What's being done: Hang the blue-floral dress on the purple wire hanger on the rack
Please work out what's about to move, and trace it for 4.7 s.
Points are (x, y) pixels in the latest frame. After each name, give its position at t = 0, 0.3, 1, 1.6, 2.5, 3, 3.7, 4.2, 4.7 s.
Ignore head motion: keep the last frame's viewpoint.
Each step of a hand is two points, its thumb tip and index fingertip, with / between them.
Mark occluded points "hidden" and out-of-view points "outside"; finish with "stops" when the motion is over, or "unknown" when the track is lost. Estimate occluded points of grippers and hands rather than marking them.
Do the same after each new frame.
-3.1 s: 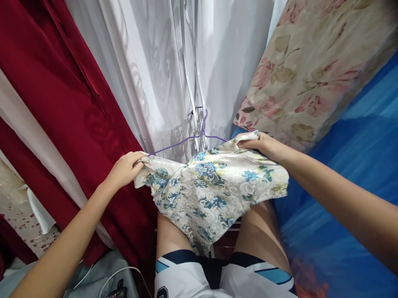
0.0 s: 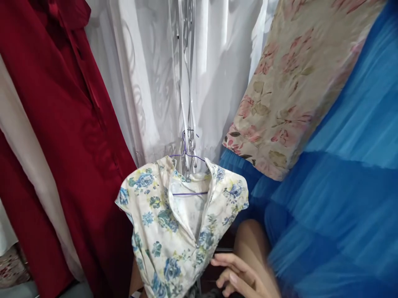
white dress with blue floral print: hidden (177, 222) (188, 219) (190, 210) (179, 204) (182, 211) (188, 222) (198, 285) (236, 235)

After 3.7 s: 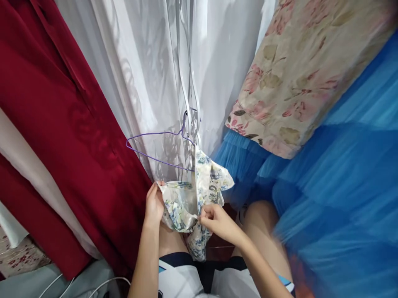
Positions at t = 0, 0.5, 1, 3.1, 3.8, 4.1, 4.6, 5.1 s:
white dress with blue floral print: (196, 205) (213, 265) (247, 215) (196, 197) (169, 219) (196, 196) (202, 196) (201, 201)
purple wire hanger: (177, 147) (177, 147) (177, 147) (171, 138) (187, 170) (203, 137) (203, 138) (200, 152)
left hand: (158, 182)/(159, 185) (230, 225)/(235, 222) (202, 220)/(195, 226) (163, 140)/(160, 149) unknown
right hand: (201, 222)/(205, 227) (210, 251)/(202, 242) (255, 176)/(266, 183) (243, 143)/(230, 154) (223, 195)/(223, 166) (237, 166)/(239, 137) (242, 165)/(237, 134) (253, 205)/(269, 200)

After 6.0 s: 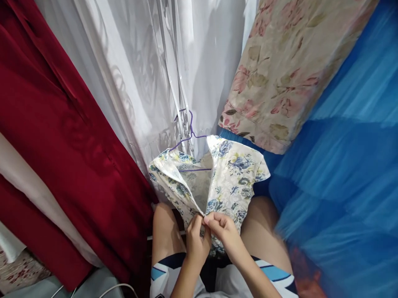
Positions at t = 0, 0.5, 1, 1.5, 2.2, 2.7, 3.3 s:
white dress with blue floral print: (211, 192) (198, 191) (205, 191) (207, 177) (226, 189) (223, 252) (208, 217)
left hand: (207, 227)/(210, 226) (211, 241)/(217, 239) (196, 152)/(198, 153) (148, 165)/(150, 166) (204, 203)/(209, 202) (209, 234)/(214, 245) (163, 217)/(164, 219)
right hand: (205, 218)/(210, 228) (205, 147)/(202, 152) (199, 158)/(206, 166) (197, 185)/(201, 193) (227, 203)/(227, 199) (236, 239)/(214, 228) (226, 176)/(221, 176)

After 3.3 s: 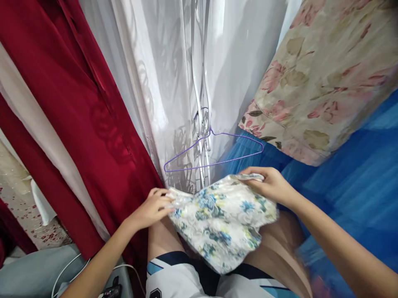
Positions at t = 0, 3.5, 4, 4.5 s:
white dress with blue floral print: (221, 219) hidden hidden (191, 199)
purple wire hanger: (213, 149) hidden hidden (196, 153)

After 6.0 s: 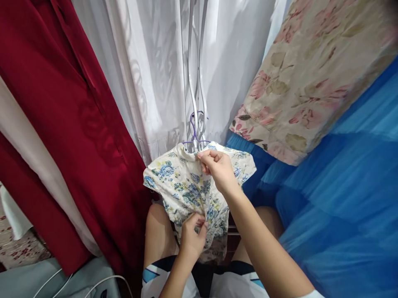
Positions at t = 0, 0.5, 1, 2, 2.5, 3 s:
white dress with blue floral print: (198, 192) (199, 193) (199, 189) (257, 245) (251, 229) (232, 199)
left hand: (204, 223)/(206, 224) (193, 154)/(196, 154) (144, 178)/(147, 177) (212, 237)/(198, 239) (254, 265)/(234, 221) (196, 210)/(194, 215)
right hand: (199, 155)/(201, 162) (200, 170)/(204, 176) (195, 207)/(200, 212) (265, 218)/(266, 223) (242, 195)/(247, 206) (245, 149)/(249, 153)

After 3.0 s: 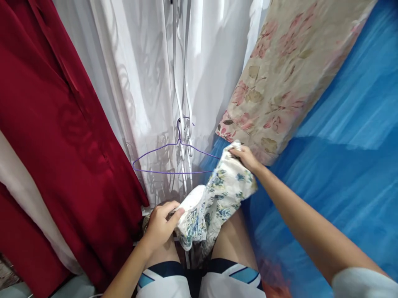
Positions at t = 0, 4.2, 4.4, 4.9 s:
white dress with blue floral print: (216, 199) (186, 207) (185, 206) (204, 197)
purple wire hanger: (179, 157) (192, 159) stops
left hand: (183, 211)/(181, 216) (162, 219)/(157, 213) (163, 220)/(159, 214) (199, 233)/(199, 228)
right hand: (227, 151)/(231, 155) (197, 223)/(195, 227) (192, 211)/(193, 225) (195, 222)/(201, 235)

